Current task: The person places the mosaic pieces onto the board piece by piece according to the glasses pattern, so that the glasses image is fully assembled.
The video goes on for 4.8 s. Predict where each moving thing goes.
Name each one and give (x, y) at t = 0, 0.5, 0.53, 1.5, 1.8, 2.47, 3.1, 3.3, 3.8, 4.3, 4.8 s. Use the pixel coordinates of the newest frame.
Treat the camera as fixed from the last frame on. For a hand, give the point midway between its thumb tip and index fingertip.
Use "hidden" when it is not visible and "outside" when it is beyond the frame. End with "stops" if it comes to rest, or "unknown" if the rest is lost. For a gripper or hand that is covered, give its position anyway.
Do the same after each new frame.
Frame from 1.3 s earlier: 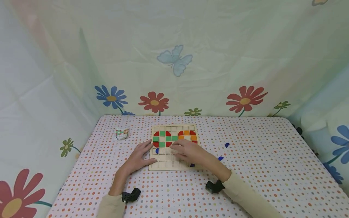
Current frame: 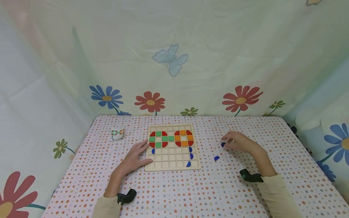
blue semicircle mosaic piece: (223, 145) (222, 144) (222, 144) (211, 139) (198, 143) (160, 155) (154, 158) stops
right hand: (230, 144) (227, 146) (227, 146) (218, 142) (204, 146) (167, 158) (160, 161) (160, 161) (160, 161) (161, 161) (182, 158)

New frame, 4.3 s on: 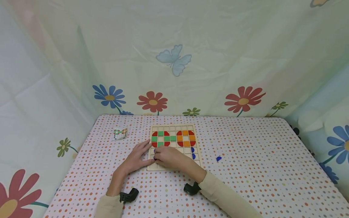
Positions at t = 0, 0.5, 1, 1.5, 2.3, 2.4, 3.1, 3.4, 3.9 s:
blue semicircle mosaic piece: (219, 159) (219, 159) (219, 159) (218, 158) (214, 152) (214, 152) (178, 149) (164, 152) (163, 155)
right hand: (163, 161) (184, 158) (219, 155) (222, 159) (220, 154) (220, 154) (184, 152) (170, 156) (168, 157)

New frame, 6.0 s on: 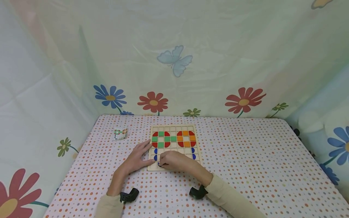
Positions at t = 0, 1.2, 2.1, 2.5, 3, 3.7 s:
right hand: (168, 168) (167, 167) (168, 168) (168, 169) (170, 170) (181, 146)

